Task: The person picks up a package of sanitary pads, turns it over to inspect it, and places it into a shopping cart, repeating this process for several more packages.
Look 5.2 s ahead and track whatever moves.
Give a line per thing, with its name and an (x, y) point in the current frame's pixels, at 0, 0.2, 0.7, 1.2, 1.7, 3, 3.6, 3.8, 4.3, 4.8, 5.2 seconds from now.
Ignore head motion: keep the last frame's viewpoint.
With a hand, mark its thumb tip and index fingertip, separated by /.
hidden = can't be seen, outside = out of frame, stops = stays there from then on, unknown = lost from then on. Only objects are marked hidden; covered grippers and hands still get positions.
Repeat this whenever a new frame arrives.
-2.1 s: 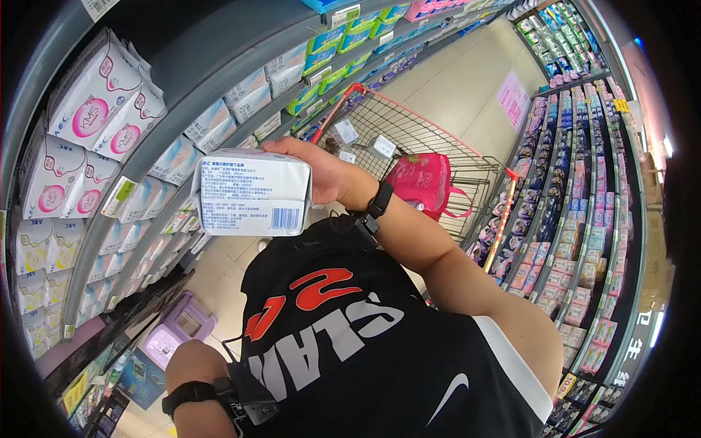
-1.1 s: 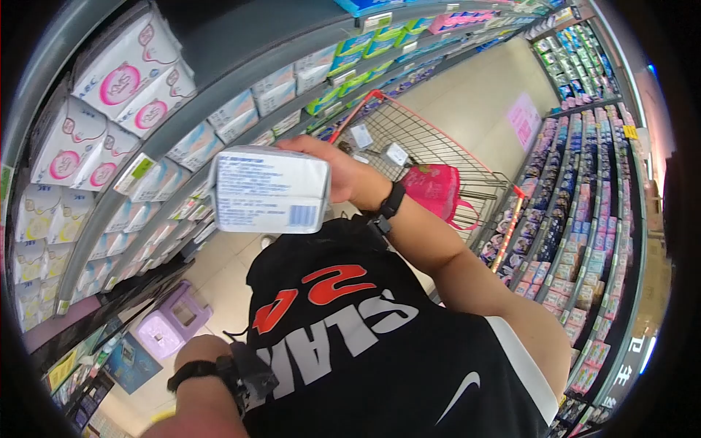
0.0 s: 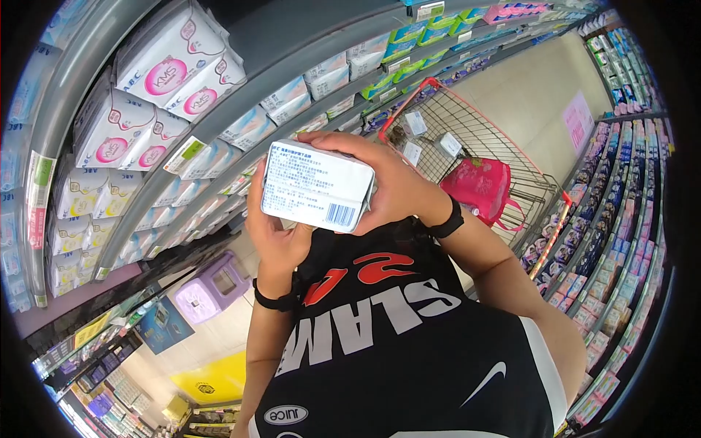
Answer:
white and pink sanitary pad pack: (318, 186) (318, 188) (318, 183) (314, 183) (319, 207) (334, 216) (325, 217) (320, 218) (321, 217) (321, 222) (316, 226)
left hand: (322, 209)/(256, 161) (325, 211)/(262, 163) (309, 196)/(265, 160) (318, 211)/(260, 163) (348, 251)/(275, 159) (372, 264)/(268, 183) (357, 255)/(263, 184) (353, 254)/(260, 186) (343, 302)/(263, 174) (354, 294)/(260, 177) (339, 298)/(259, 179)
right hand: (343, 225)/(314, 142) (348, 222)/(315, 143) (349, 219)/(315, 139) (348, 220)/(308, 143) (358, 242)/(311, 147) (363, 279)/(353, 139) (349, 271)/(334, 158) (342, 268)/(331, 161) (349, 281)/(334, 160) (341, 281)/(336, 163) (336, 278)/(329, 172)

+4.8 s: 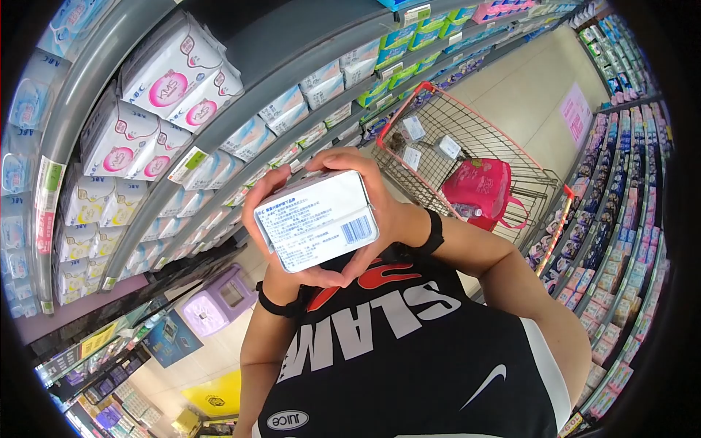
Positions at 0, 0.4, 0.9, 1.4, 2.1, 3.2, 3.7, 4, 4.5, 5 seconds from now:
white and pink sanitary pad pack: (317, 220) (312, 224) (311, 202) (301, 194) (300, 195) (281, 210) (287, 201) (289, 197) (291, 192) (294, 192)
left hand: (352, 290)/(258, 179) (337, 294)/(257, 182) (307, 214)/(280, 163) (295, 202)/(265, 157) (296, 211)/(266, 165) (332, 217)/(234, 210) (334, 206)/(264, 208) (335, 203)/(273, 208) (336, 197)/(285, 200) (336, 198)/(294, 193)
right hand: (340, 278)/(327, 161) (335, 276)/(321, 171) (312, 225)/(328, 163) (324, 203)/(308, 150) (315, 208)/(304, 145) (324, 261)/(279, 169) (330, 253)/(287, 161) (332, 249)/(289, 156) (333, 245)/(292, 153) (336, 247)/(296, 154)

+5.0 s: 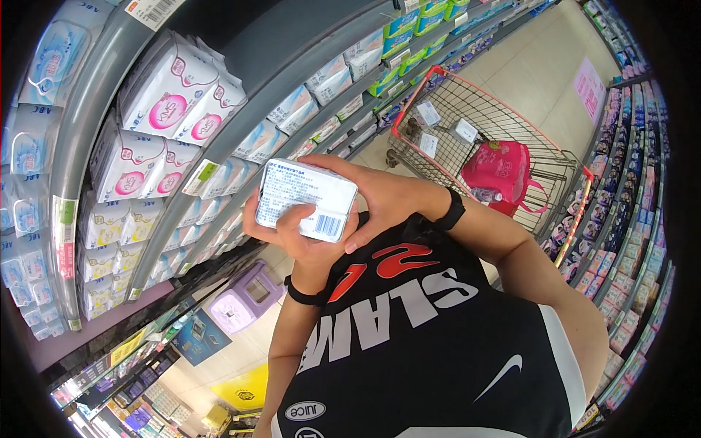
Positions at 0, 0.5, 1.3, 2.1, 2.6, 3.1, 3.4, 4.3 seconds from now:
white and pink sanitary pad pack: (307, 200) (308, 199) (317, 194) (319, 191) (319, 191) (317, 186) (318, 183) (349, 197)
left hand: (350, 202)/(306, 203) (351, 204)/(306, 208) (358, 209)/(302, 205) (364, 204)/(312, 200) (363, 205)/(310, 201) (340, 204)/(287, 191) (321, 199)/(286, 181) (382, 221)/(335, 189)
right hand: (353, 251)/(305, 160) (356, 257)/(306, 164) (336, 219)/(312, 151) (341, 216)/(314, 147) (340, 218)/(313, 149) (347, 221)/(320, 148) (354, 223)/(327, 146) (359, 218)/(331, 154)

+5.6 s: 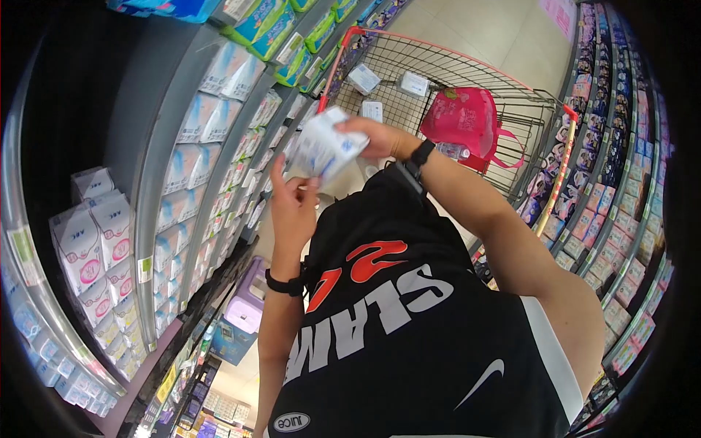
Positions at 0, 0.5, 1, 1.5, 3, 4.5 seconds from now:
white and pink sanitary pad pack: (326, 146) (426, 145) (354, 100) stops
white and pink sanitary pad pack: (79, 250) (79, 250) (79, 250) (79, 250) (202, 180) (201, 306)
left hand: (314, 179)/(289, 158) (363, 185)/(354, 164) (367, 190)/(363, 169) (303, 226)/(293, 208) (239, 286)/(191, 276) (241, 320)/(167, 290)
right hand: (334, 126)/(311, 125) (429, 123)/(425, 131) (380, 105)/(376, 111) (382, 117)/(382, 123) (233, 159)/(204, 157) (233, 323)/(158, 275)

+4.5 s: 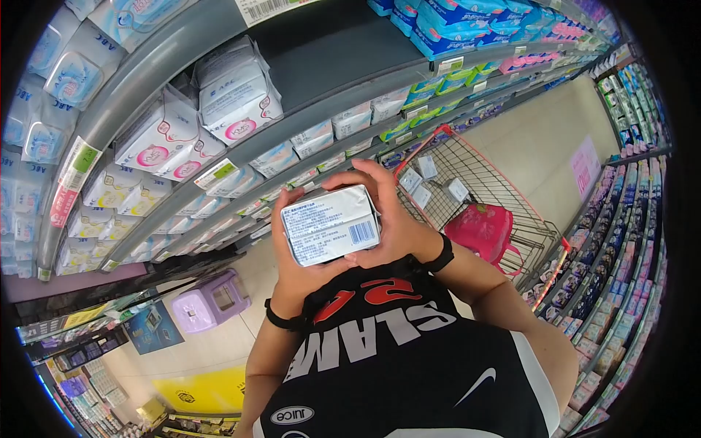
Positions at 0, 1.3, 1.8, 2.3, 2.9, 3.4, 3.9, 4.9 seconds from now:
white and pink sanitary pad pack: (330, 224) (333, 240) (336, 241) (341, 248) (350, 258) (351, 264) (324, 234) (333, 238)
left hand: (360, 258)/(288, 192) (356, 252)/(290, 210) (355, 254)/(298, 212) (362, 265)/(305, 221) (370, 282)/(313, 228) (371, 288)/(318, 232) (363, 281)/(280, 206) (364, 285)/(286, 215)
right hand: (350, 258)/(354, 161) (350, 279)/(334, 195) (352, 277)/(340, 197) (363, 284)/(346, 208) (383, 292)/(349, 217) (393, 293)/(353, 225) (367, 293)/(346, 203) (369, 253)/(358, 214)

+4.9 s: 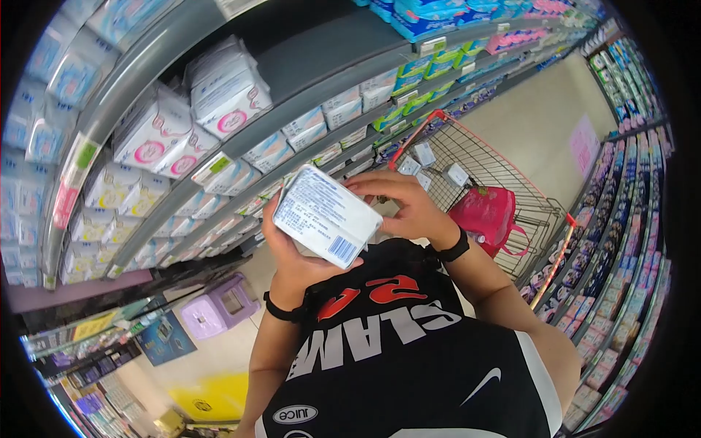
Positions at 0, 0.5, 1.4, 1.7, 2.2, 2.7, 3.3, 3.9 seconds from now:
white and pink sanitary pad pack: (326, 216) (351, 204) (411, 190) (431, 175) (449, 207) (437, 175) stops
left hand: (363, 263)/(278, 195) (360, 231)/(327, 181) (439, 190)/(429, 189) (440, 164)/(439, 183) (455, 176)/(452, 179) (431, 183)/(430, 183) (334, 214)/(333, 213) (270, 250)/(273, 248)
right hand: (365, 230)/(349, 189) (398, 213)/(389, 171) (442, 157)/(428, 173) (471, 150)/(448, 148) (466, 195)/(453, 194) (454, 173)/(445, 175) (360, 125)/(360, 119) (170, 132)/(161, 82)

